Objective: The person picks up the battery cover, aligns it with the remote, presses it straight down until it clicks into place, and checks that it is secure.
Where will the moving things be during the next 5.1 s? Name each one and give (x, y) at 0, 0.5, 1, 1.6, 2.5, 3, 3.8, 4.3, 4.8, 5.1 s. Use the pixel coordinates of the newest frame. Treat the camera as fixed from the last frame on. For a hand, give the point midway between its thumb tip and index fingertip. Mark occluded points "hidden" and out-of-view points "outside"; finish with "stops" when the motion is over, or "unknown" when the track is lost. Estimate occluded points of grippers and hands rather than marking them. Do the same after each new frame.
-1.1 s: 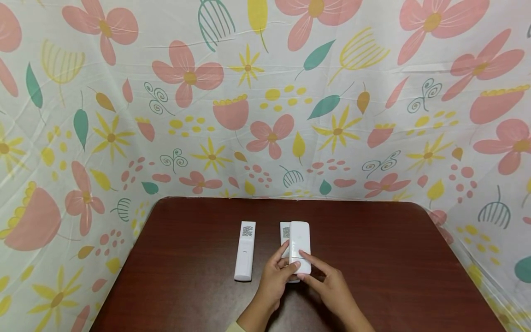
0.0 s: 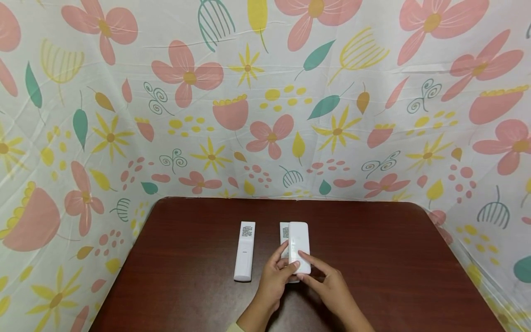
white rounded remote control: (300, 248) (300, 248) (303, 250) (305, 251) (314, 248) (318, 247) (325, 248) stops
left hand: (302, 252) (303, 251) (306, 254) (307, 255) (313, 263) (317, 268) (325, 273) (330, 275) stops
right hand: (308, 264) (310, 259) (319, 247) (320, 248) (330, 246) (334, 244) (342, 244) stops

